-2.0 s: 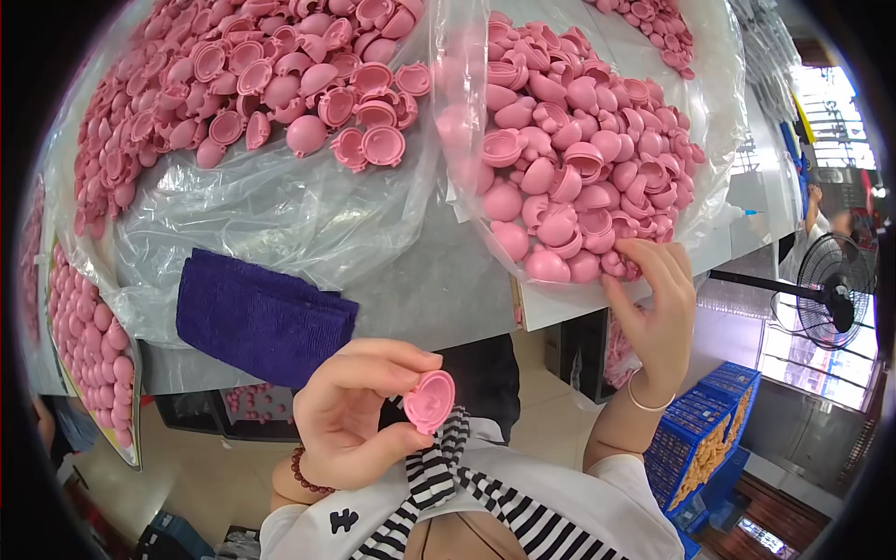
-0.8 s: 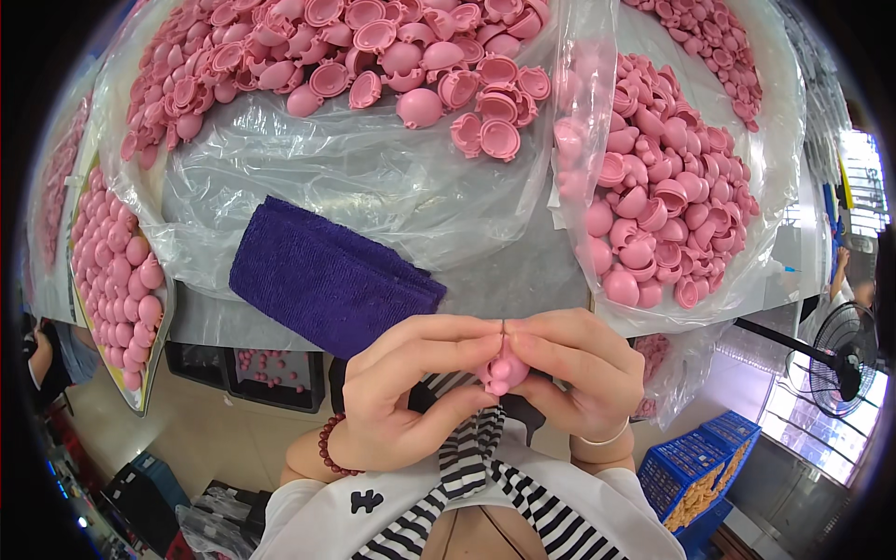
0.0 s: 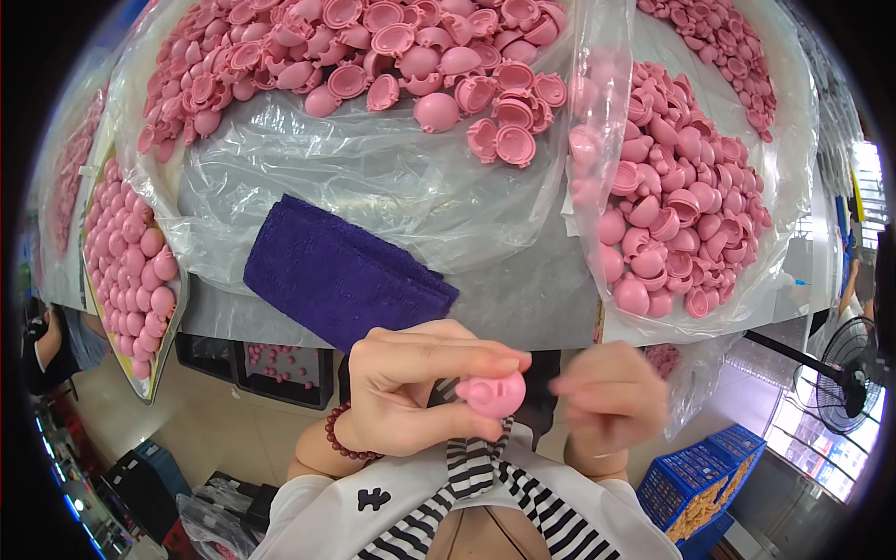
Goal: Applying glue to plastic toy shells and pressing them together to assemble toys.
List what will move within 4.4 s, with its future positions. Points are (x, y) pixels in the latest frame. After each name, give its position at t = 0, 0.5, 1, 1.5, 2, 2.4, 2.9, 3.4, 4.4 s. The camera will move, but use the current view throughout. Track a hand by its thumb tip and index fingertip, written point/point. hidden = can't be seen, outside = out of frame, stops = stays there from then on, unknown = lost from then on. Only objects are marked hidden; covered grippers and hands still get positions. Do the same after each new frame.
glue bottle with blue nozzle: (781, 280) (781, 280) (781, 342) (689, 465) (634, 451) (640, 433) (645, 414) (788, 298) (782, 294)
pink toy back shell: hidden hidden (161, 145) (528, 386) (517, 379) (517, 381) (503, 376) (488, 405) (462, 368)
pink toy face shell: (697, 301) (697, 301) (697, 301) (697, 301) (697, 301) (697, 301) (697, 301) (697, 301) (518, 323)
left hand: (500, 429)/(506, 358) (109, 255)/(94, 241) (167, 143)/(163, 130) (505, 419)/(525, 352) (498, 412)/(510, 350) (502, 420)/(503, 350) (496, 411)/(503, 352) (439, 431)/(490, 358) (452, 414)/(446, 333)
right hand: (569, 392)/(579, 393) (779, 294)/(788, 293) (787, 330)/(790, 312) (655, 494)/(652, 399) (595, 513)/(597, 409) (604, 510)/(599, 394) (600, 503)/(600, 389) (775, 300)/(788, 301) (539, 341)/(547, 304)

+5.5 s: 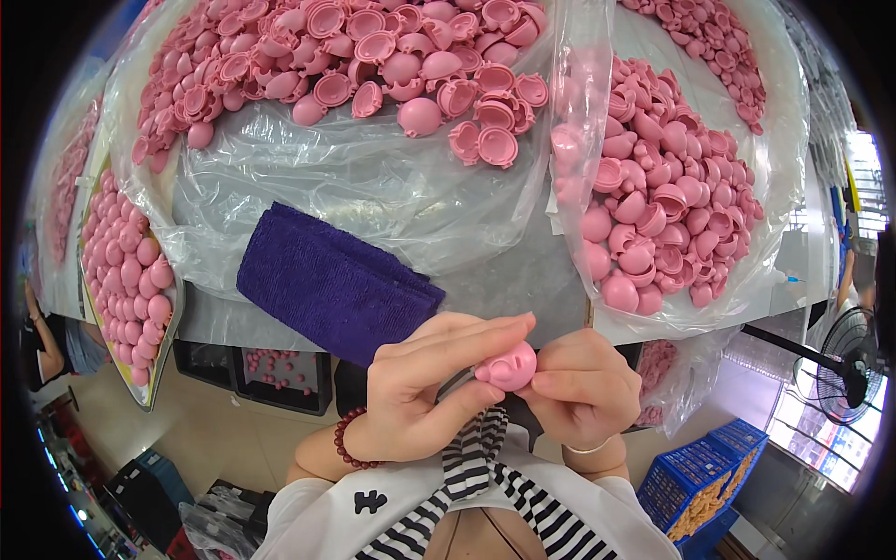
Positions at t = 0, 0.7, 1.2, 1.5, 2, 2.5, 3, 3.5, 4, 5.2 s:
glue bottle with blue nozzle: (774, 277) (774, 277) (776, 269) (776, 326) (663, 438) (626, 424) (637, 414) (641, 416) (783, 284) (774, 277)
pink toy back shell: (504, 368) (196, 259) hidden hidden hidden hidden hidden hidden hidden hidden
pink toy face shell: (511, 365) (198, 259) hidden hidden hidden hidden hidden hidden hidden hidden
pink toy back shell: (200, 134) (200, 134) (192, 134) (167, 168) (500, 380) (500, 378) (503, 377) (495, 374) (494, 390) (497, 375)
left hand: (507, 390)/(513, 328) (199, 268)/(180, 238) (204, 137)/(194, 113) (188, 172)/(187, 138) (497, 425)/(516, 344) (489, 413)/(481, 355) (491, 414)/(486, 355) (497, 412)/(492, 359) (462, 410)/(484, 345) (485, 410)/(488, 342)
right hand: (512, 385)/(532, 372) (753, 350)/(751, 332) (764, 272)/(772, 267) (787, 319)/(788, 301) (648, 476)/(633, 386) (591, 506)/(587, 395) (629, 510)/(601, 386) (629, 497)/(607, 379) (773, 287)/(785, 285) (688, 309)/(700, 292)

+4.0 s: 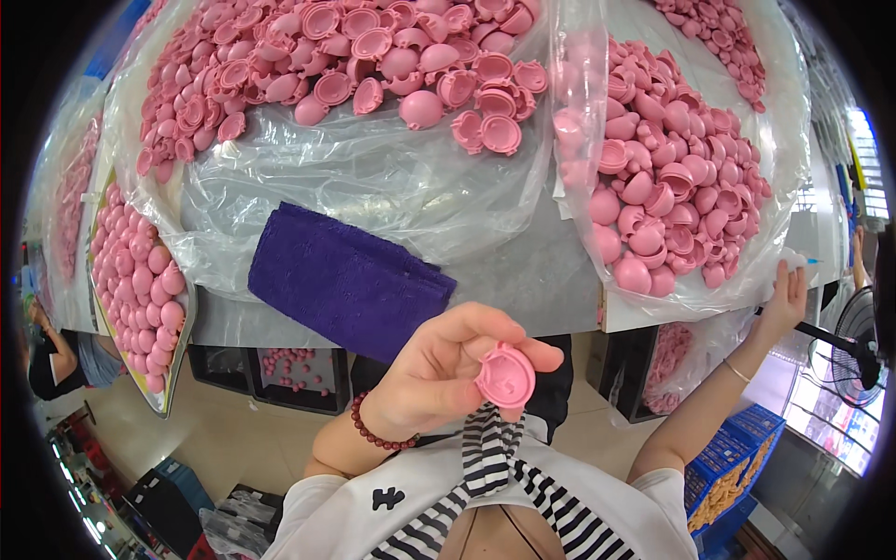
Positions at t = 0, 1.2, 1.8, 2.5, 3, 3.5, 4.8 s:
glue bottle with blue nozzle: (794, 260) (783, 252) (783, 252) (783, 252) (783, 252) (783, 252) (791, 301)
pink toy back shell: (505, 378) (509, 363) (540, 378) (562, 380) (589, 395) (595, 400) (110, 296)
pink toy face shell: (714, 276) (696, 276) (560, 378) (567, 380) (579, 396) (579, 400) (117, 291)
left hand: (474, 399)/(494, 333) (498, 399)/(498, 330) (527, 402)/(546, 340) (548, 409)/(560, 349) (563, 423)/(581, 355) (570, 438)/(582, 339) (122, 283)/(106, 268)
right hand: (784, 264)/(795, 261) (700, 289)/(710, 271) (565, 394)/(573, 360) (576, 393)/(581, 371) (560, 394)/(583, 380) (567, 428)/(578, 381) (803, 295)/(800, 274)

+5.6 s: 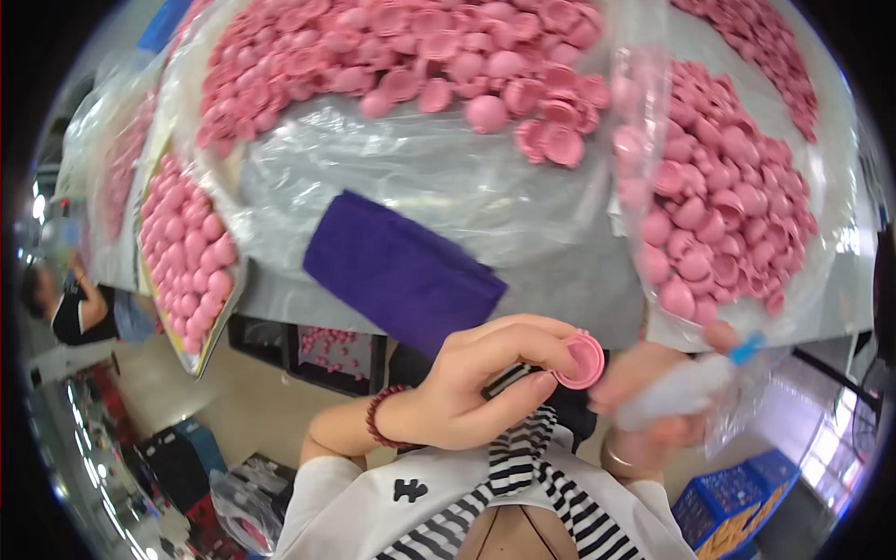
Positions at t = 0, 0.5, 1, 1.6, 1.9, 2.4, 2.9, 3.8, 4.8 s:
glue bottle with blue nozzle: (676, 391) (705, 429) (662, 448) (670, 433) (706, 431) (829, 309) stops
pink toy back shell: (578, 360) (569, 365) (566, 371) (561, 375) (562, 366) (568, 382) (564, 388) (557, 381) (613, 402)
pink toy face shell: (774, 301) (774, 301) (774, 301) (774, 301) (774, 301) (774, 301) (779, 300) (583, 379) (616, 400)
left hand: (543, 370)/(567, 360) (546, 401)/(562, 328) (550, 405)/(563, 340) (550, 409)/(558, 346) (555, 399)/(561, 344) (540, 419)/(566, 343) (559, 431)/(561, 361) (551, 406)/(558, 345) (588, 430)/(605, 340)
right hand: (689, 421)/(725, 308) (673, 505)/(693, 392) (640, 533)/(650, 408) (658, 521)/(661, 385) (698, 511)/(738, 395) (818, 310)/(831, 313) (770, 313)/(790, 295) (579, 386)/(596, 346) (589, 425)/(604, 381)

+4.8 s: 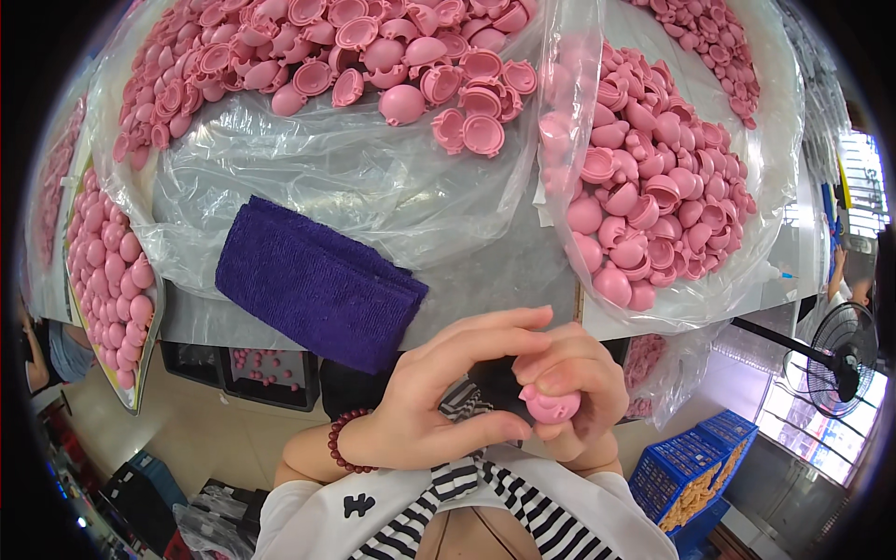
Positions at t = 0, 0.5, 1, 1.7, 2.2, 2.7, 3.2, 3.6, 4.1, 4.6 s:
glue bottle with blue nozzle: (770, 274) (770, 274) (770, 274) (770, 274) (765, 263) (599, 394) (637, 392) (593, 444) (598, 439) (602, 432)
pink toy back shell: (550, 402) (541, 400) (67, 280) hidden hidden hidden hidden hidden hidden hidden
pink toy face shell: (553, 403) (543, 400) (67, 280) hidden hidden hidden hidden hidden hidden hidden
pink toy back shell: (449, 130) (449, 130) (449, 130) (449, 130) (435, 128) (493, 378) (495, 390) (488, 380) (490, 385) (483, 382)
left hand: (528, 434)/(533, 338) (541, 443)/(557, 358) (71, 272)/(58, 265) (305, 463)/(313, 448) (430, 131)/(426, 117) (491, 399)/(489, 366) (472, 424)/(481, 356) (475, 419)/(468, 349) (472, 417)/(478, 351) (476, 408)/(478, 357)
right hand: (527, 428)/(537, 381) (547, 448)/(559, 358) (681, 533)/(656, 500) (710, 531)/(700, 513) (764, 268)/(763, 267) (608, 449)/(570, 340) (639, 471)/(628, 369) (594, 519)/(572, 405) (604, 521)/(583, 396) (608, 514)/(592, 390)

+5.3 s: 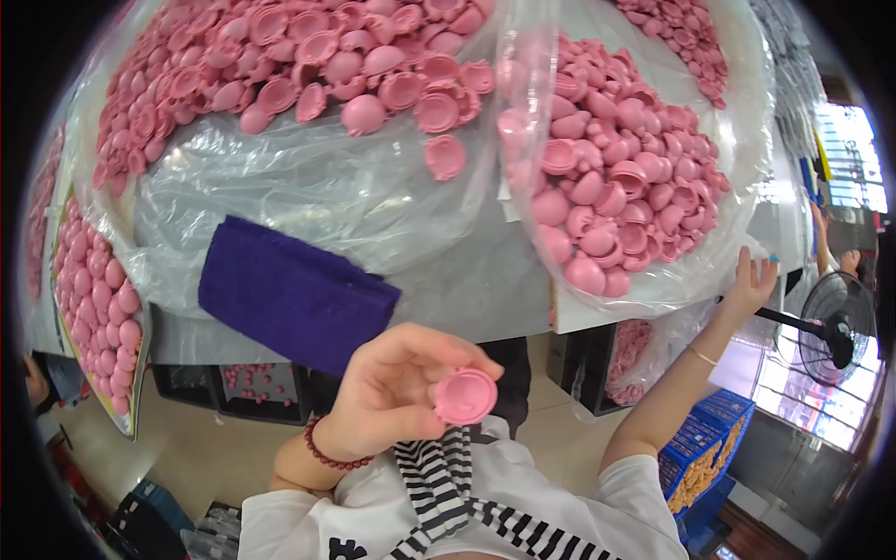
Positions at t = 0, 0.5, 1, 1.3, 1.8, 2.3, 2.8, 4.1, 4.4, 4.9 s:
glue bottle with blue nozzle: (753, 256) (730, 269) (730, 269) (730, 269) (730, 269) hidden hidden (750, 283) (754, 316) (715, 361)
pink toy back shell: (465, 396) (469, 395) (472, 393) (465, 393) (442, 397) (463, 388) (526, 403) (106, 313) (56, 253) hidden
pink toy face shell: (615, 281) (615, 281) (616, 282) (624, 292) (503, 335) (477, 387) (529, 405) (118, 303) (62, 246) hidden
right hand: (749, 253)/(770, 261) (743, 313)/(756, 313) (626, 292)/(634, 280) (618, 300)/(645, 284) (526, 346)/(526, 312) (489, 398)/(486, 378) (492, 423)/(512, 380) (739, 279)/(748, 260) (763, 323)/(762, 290) (719, 372)/(722, 307)

